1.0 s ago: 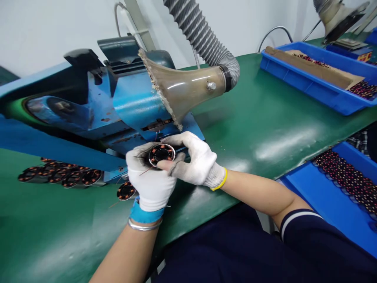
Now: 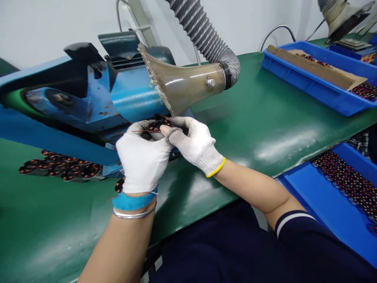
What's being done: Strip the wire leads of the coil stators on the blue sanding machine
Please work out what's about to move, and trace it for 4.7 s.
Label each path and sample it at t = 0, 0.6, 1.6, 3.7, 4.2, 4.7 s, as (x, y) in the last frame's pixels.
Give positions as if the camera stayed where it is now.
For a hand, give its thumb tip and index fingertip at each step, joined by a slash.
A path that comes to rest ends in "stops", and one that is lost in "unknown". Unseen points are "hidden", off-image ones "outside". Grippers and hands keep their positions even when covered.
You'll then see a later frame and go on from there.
black stator with copper coils: (158, 127) (158, 150) (154, 135) hidden hidden hidden
black stator with copper coils: (72, 173) (72, 173) (72, 173) (162, 169) (171, 138) (159, 132)
left hand: (174, 130)/(162, 127) (176, 149)/(152, 137) (163, 135)/(146, 134) unknown
right hand: (145, 134)/(163, 126) (165, 117)/(181, 121) (134, 155)/(148, 132) (157, 184)/(147, 159) (149, 153)/(164, 128) (147, 145)/(159, 123)

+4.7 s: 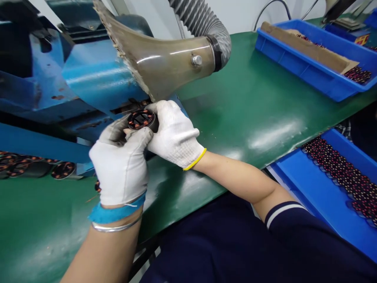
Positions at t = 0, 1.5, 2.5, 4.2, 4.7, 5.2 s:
black stator with copper coils: (143, 121) (139, 145) (142, 147) hidden (140, 127) (135, 116)
left hand: (149, 131)/(136, 116) (158, 146)/(133, 130) (159, 149)/(136, 134) unknown
right hand: (128, 137)/(141, 111) (134, 147)/(133, 131) (137, 132)/(151, 133) (138, 113)/(159, 122) (113, 140)/(136, 124) (106, 121)/(131, 120)

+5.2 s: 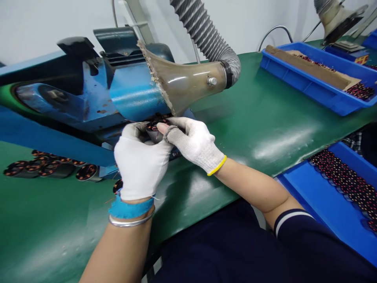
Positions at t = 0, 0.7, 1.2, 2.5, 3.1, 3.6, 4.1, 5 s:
black stator with copper coils: (157, 127) (157, 126) (155, 126) (155, 140) (105, 177) outside outside hidden
black stator with copper coils: (118, 187) (118, 187) (118, 187) (118, 187) (118, 187) (118, 187) (133, 171) (167, 134)
left hand: (170, 127)/(157, 129) (166, 134)/(155, 128) (176, 131)/(153, 129) (180, 147)/(158, 134) (103, 165)/(135, 159) (34, 220)/outside unknown
right hand: (137, 131)/(153, 130) (133, 138)/(151, 132) (132, 139)/(159, 126) (149, 160)/(167, 137) (154, 176)/(158, 154) (158, 170)/(156, 160) (165, 186)/(162, 173) (152, 149)/(164, 121)

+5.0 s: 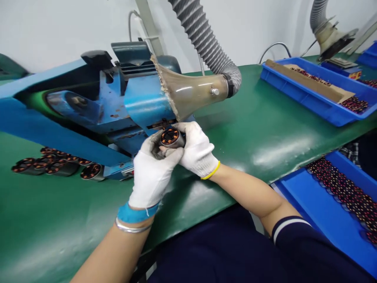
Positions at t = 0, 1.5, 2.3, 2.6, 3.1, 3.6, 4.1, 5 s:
black stator with copper coils: (171, 138) (156, 152) (163, 140) (171, 136) (167, 154) (165, 144) (167, 137) hidden
left hand: (183, 148)/(166, 133) (172, 160)/(156, 141) (170, 141)/(159, 133) (174, 137)/(166, 131) (180, 154)/(156, 145) (174, 146)/(154, 138) (173, 136)/(154, 133) unknown
right hand: (155, 152)/(167, 126) (169, 160)/(157, 140) (147, 152)/(154, 136) (151, 149)/(159, 132) (158, 157)/(161, 150) (142, 164)/(156, 143) (145, 155)/(155, 134) (166, 130)/(179, 132)

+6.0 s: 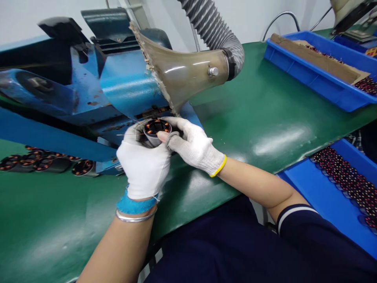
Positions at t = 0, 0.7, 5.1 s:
black stator with copper coils: (157, 130) (137, 154) hidden
left hand: (172, 130)/(157, 120) (130, 146)/(141, 139) (75, 154)/(56, 141)
right hand: (140, 150)/(152, 124) (139, 188)/(141, 147) unknown

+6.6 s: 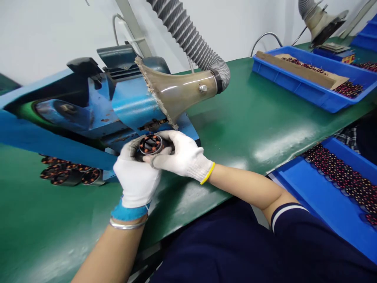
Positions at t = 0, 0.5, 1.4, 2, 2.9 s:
black stator with copper coils: (151, 146) (153, 138) (150, 156) (156, 150) (151, 140)
left hand: (170, 145)/(148, 138) (167, 142)/(153, 132) (167, 152)/(147, 144) (167, 149)/(144, 145) (168, 132)/(144, 135)
right hand: (138, 166)/(148, 140) (137, 157)/(150, 135) (163, 154)/(161, 156) (146, 167)/(154, 140) unknown

